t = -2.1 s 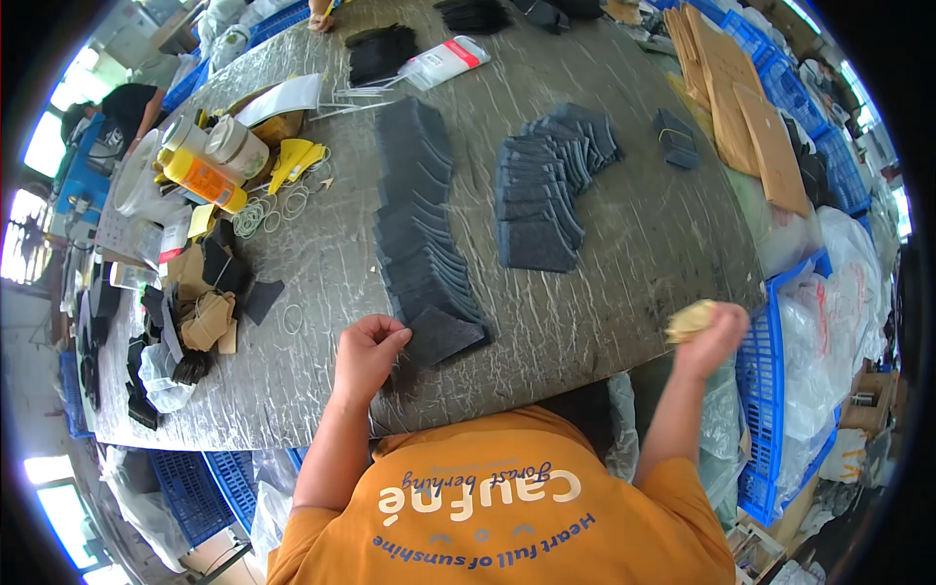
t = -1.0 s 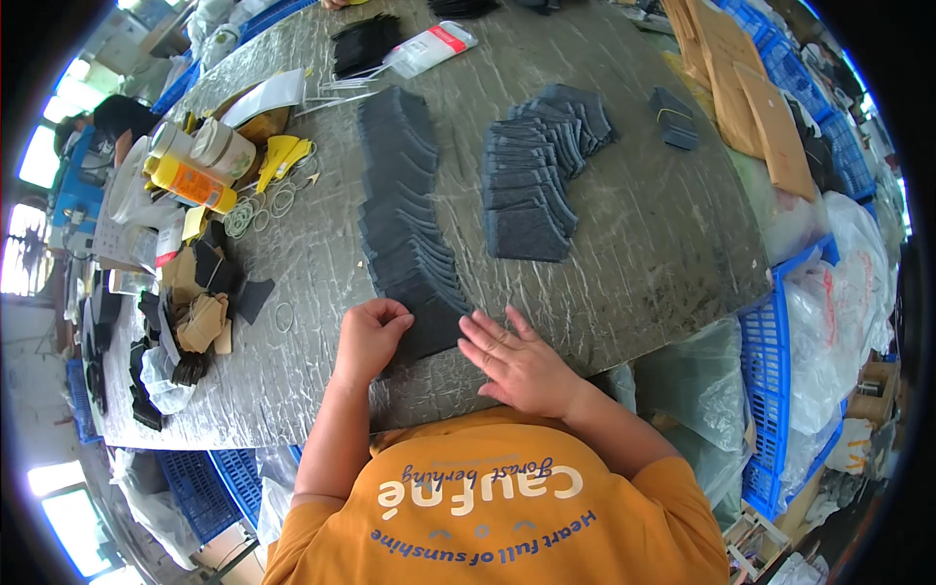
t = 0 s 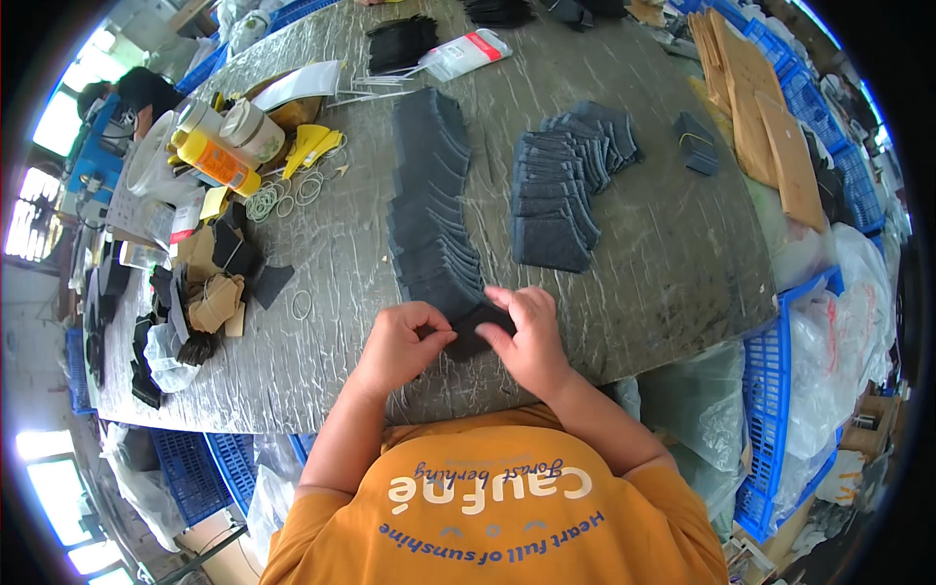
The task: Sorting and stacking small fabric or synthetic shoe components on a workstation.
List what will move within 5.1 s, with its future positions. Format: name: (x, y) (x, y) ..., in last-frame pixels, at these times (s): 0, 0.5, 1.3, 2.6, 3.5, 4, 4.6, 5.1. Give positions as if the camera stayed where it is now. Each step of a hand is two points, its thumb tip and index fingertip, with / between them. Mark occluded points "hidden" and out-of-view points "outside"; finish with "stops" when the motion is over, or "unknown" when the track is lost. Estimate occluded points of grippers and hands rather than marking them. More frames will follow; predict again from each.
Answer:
dark fabric shoe piece: (475, 331) (550, 266) (550, 266) (550, 266) hidden hidden hidden hidden
dark fabric shoe piece: hidden hidden (467, 337) (442, 316) (544, 261) stops
dark fabric shoe piece: hidden hidden hidden hidden hidden (452, 388) (441, 304) (443, 305)
crumpled tan backing paper: hidden hidden (504, 325) hidden hidden hidden (568, 322) (548, 334)
left hand: (441, 336)/(437, 333) (466, 314)/(454, 293) (455, 354)/(453, 345) (415, 308)/(412, 310) (449, 293)/(446, 291) (461, 314)/(476, 325) (401, 295)/(401, 299) (408, 296)/(405, 299)
right hand: (481, 332)/(489, 300) (455, 357)/(455, 349) (516, 306)/(507, 305) (485, 372)/(473, 334) (480, 345)/(480, 335) (455, 376)/(450, 378) (586, 278)/(587, 279) (533, 301)/(538, 298)

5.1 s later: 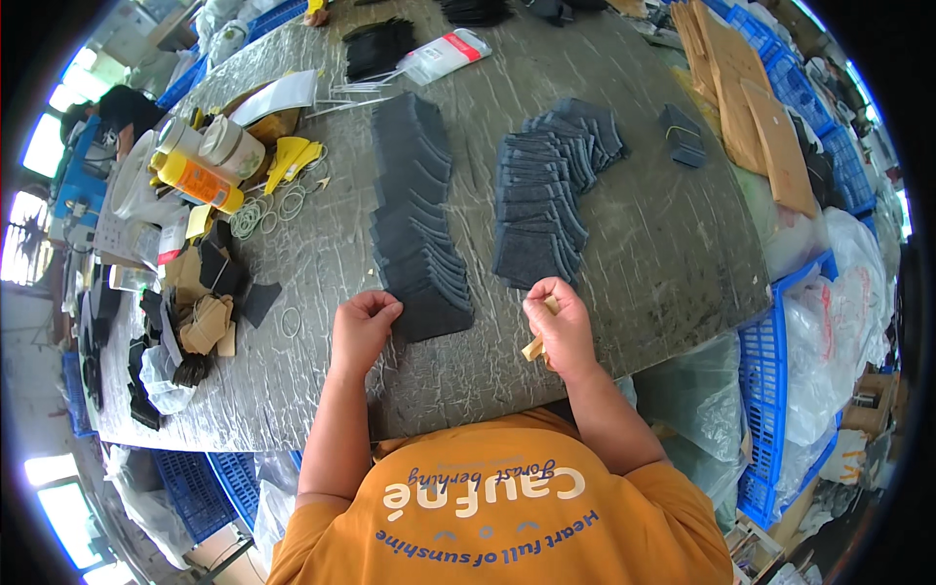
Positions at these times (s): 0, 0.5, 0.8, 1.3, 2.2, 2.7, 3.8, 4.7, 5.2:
dark fabric shoe piece: (431, 314) (427, 313) (430, 313) (465, 316) (514, 218) stops
bundle of black adhesive patches: (219, 266) (219, 266) (219, 266) (219, 266) (218, 270) (295, 305) (313, 271) (304, 269) (311, 272)
left hand: (396, 306)/(394, 309) (395, 305)/(393, 307) (399, 303)/(396, 304) (435, 311)/(428, 313) (229, 269)/(206, 266) (296, 317)/(293, 277) (240, 344)/(237, 342) (320, 323)/(308, 312) (268, 329)/(285, 301)
right hand: (523, 305)/(527, 301) (473, 355)/(460, 340) (473, 354)/(458, 336) (484, 317)/(491, 294) (756, 319)/(764, 324) (365, 335)/(321, 269) (338, 289)/(317, 237) (325, 294)/(317, 284) (346, 360)/(343, 337)

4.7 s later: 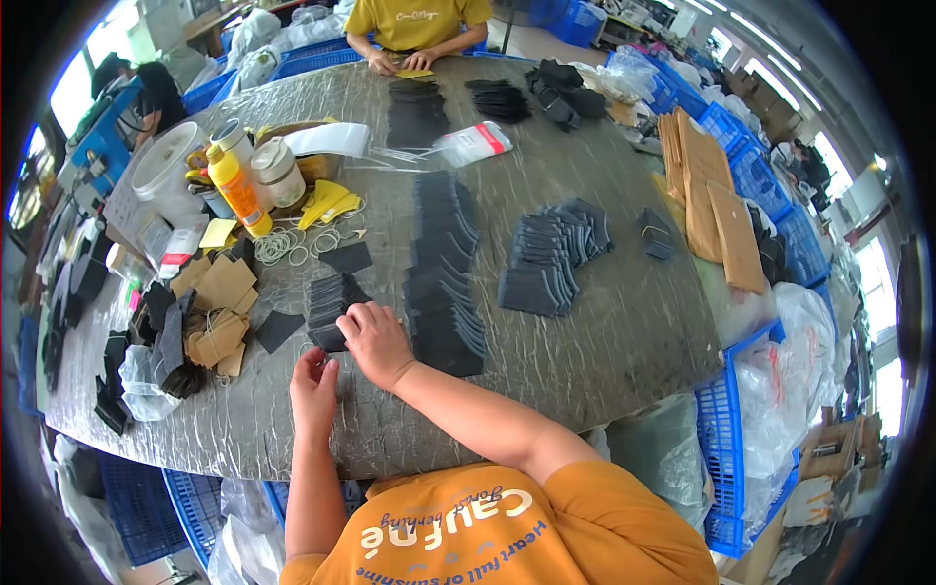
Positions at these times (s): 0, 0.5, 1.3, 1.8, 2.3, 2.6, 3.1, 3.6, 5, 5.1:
small stack of tan-backed black patches: hidden (331, 381) hidden hidden (362, 442) (351, 437) (375, 432) (398, 425) hidden hidden
dark fabric shoe piece: hidden hidden hidden (459, 453) (399, 394) (375, 379) (419, 386) (451, 387) stops
left hand: (330, 363)/(317, 351) (289, 356)/(307, 334) (473, 421)/(450, 346) (447, 455)/(450, 434) (358, 406)/(347, 396) (331, 395)/(325, 392) (376, 389)/(372, 386) (408, 385)/(404, 386) stops
right hand: (348, 335)/(343, 324) (370, 396)/(374, 374) (450, 418)/(452, 413) (453, 443)/(440, 446) (456, 397)/(451, 367) (457, 412)/(454, 401) (491, 413)/(488, 406) (489, 416)/(488, 412) (478, 423)/(470, 411) (476, 424)/(473, 414)

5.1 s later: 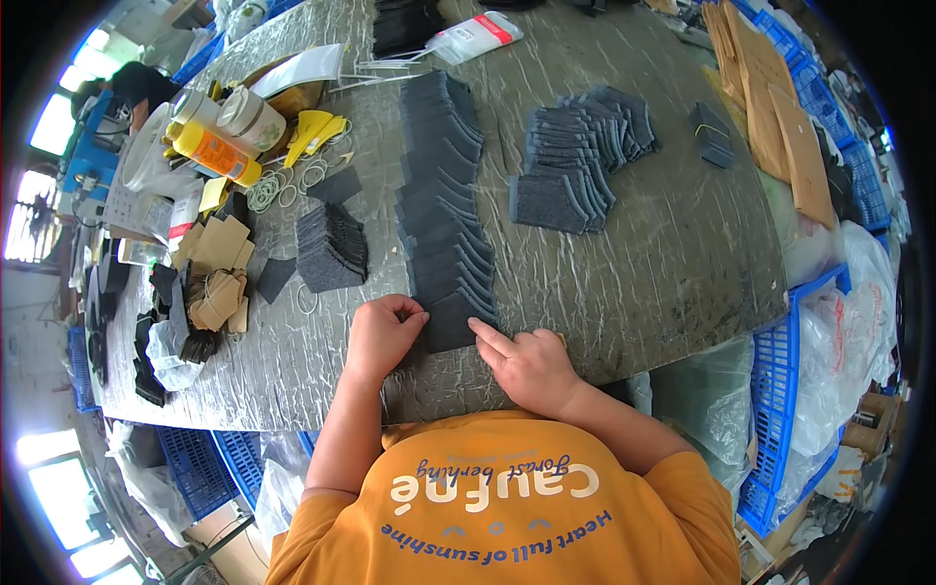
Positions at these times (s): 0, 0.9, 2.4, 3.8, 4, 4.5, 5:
dark fabric shoe piece: (452, 322) (445, 344) (454, 321) (557, 212) stops
dark fabric shoe piece: hidden hidden hidden hidden (440, 389) (458, 329) (454, 313)
wad of tan backing paper: hidden hidden hidden hidden (491, 387) (535, 316) (552, 315)
left hand: (420, 318)/(413, 315) (405, 347)/(402, 349) (418, 317)/(414, 315) (467, 345)/(459, 295) (441, 345)/(464, 312) (428, 349)/(423, 344) (415, 308)/(414, 308)
right hand: (493, 361)/(489, 349) (490, 349)/(489, 336) (500, 357)/(491, 345) (454, 364)/(449, 364) (454, 366)/(448, 365) (555, 279)/(551, 281) (529, 321)/(533, 315)

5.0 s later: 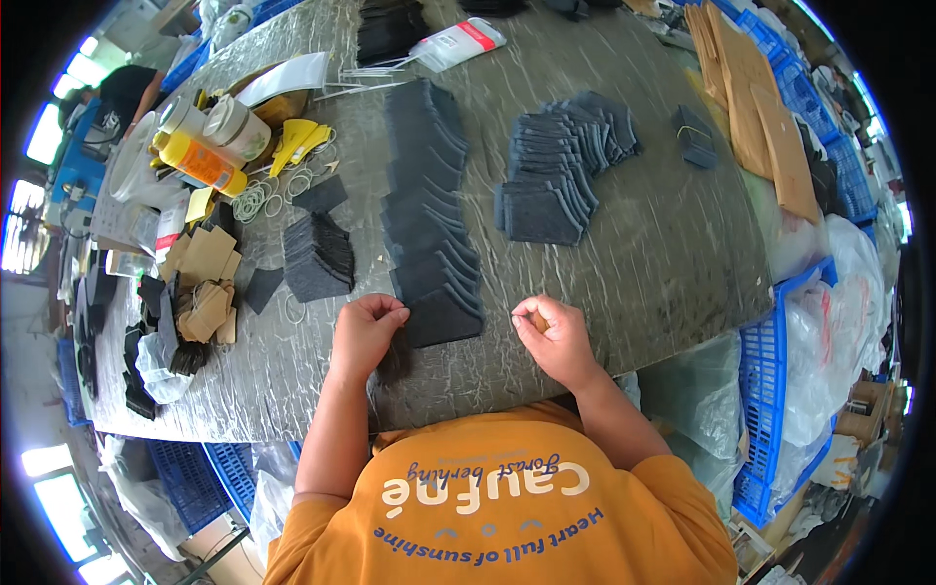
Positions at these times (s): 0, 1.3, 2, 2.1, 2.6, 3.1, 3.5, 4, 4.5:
small stack of tan-backed black patches: (393, 361) hidden hidden hidden hidden (394, 341) (395, 341) (397, 342) hidden
dark fabric shoe piece: (440, 319) (455, 320) (533, 226) stops
dark fabric shoe piece: hidden hidden hidden hidden (449, 331) (437, 302) stops
wad of tan backing paper: (538, 319) (508, 328) (476, 350) (472, 353) (508, 330) (554, 324) (548, 336) (506, 328) (497, 333)
left hand: (402, 315)/(401, 315) (421, 319)/(413, 316) (460, 328)/(457, 304) (468, 340)/(462, 311) (427, 342)/(423, 339) (401, 294)/(397, 294) unknown
right hand: (515, 325)/(519, 319) (477, 340)/(479, 310) (447, 371)/(445, 365) (448, 374)/(445, 374) (519, 292)/(513, 293) (560, 281)/(569, 278) (547, 287)/(549, 283) (491, 324)/(487, 315) (479, 344)/(466, 323)

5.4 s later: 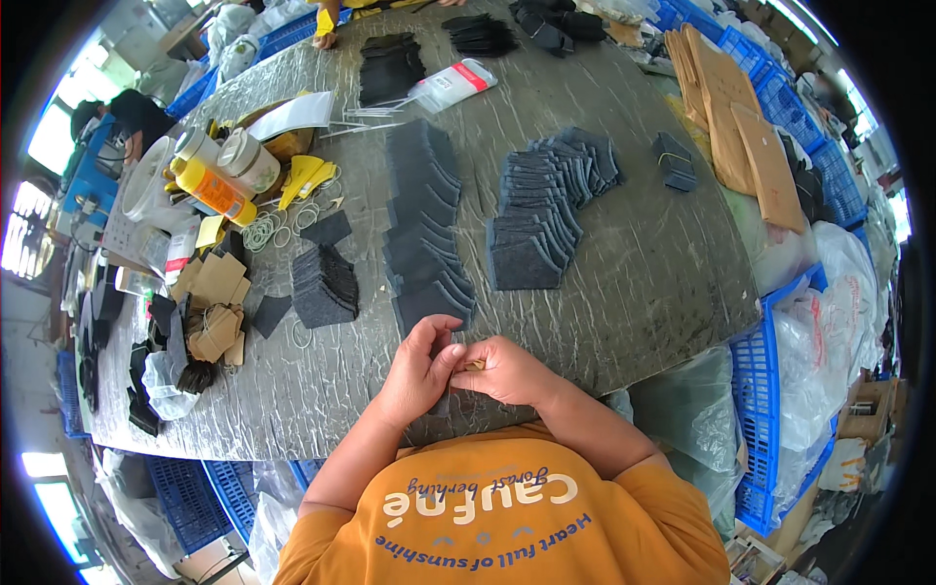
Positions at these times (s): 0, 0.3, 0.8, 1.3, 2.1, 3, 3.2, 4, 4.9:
dark fabric shoe piece: (440, 402) (438, 409) (439, 339) (430, 317) (428, 315) (486, 296) (524, 259) stops
wad of tan backing paper: (474, 364) (476, 371) (491, 340) (531, 349) hidden hidden hidden hidden hidden
small stack of tan-backed black patches: hidden hidden hidden hidden hidden hidden hidden (373, 327) (388, 366)
left hand: (460, 349)/(454, 325) (460, 352)/(457, 331) (423, 347)/(422, 343) (399, 312)/(393, 315) (400, 312)/(393, 313) (421, 310)/(408, 313) (346, 307)/(328, 279) (356, 342)/(358, 325) (335, 313)/(379, 334)
right hand: (449, 383)/(442, 382) (450, 391)/(449, 394) (503, 317)/(493, 315) (537, 301)/(542, 302) (466, 364)/(459, 342) (502, 302)/(501, 259) (538, 263)/(542, 224) (668, 295)/(669, 284) (430, 352)/(421, 300)

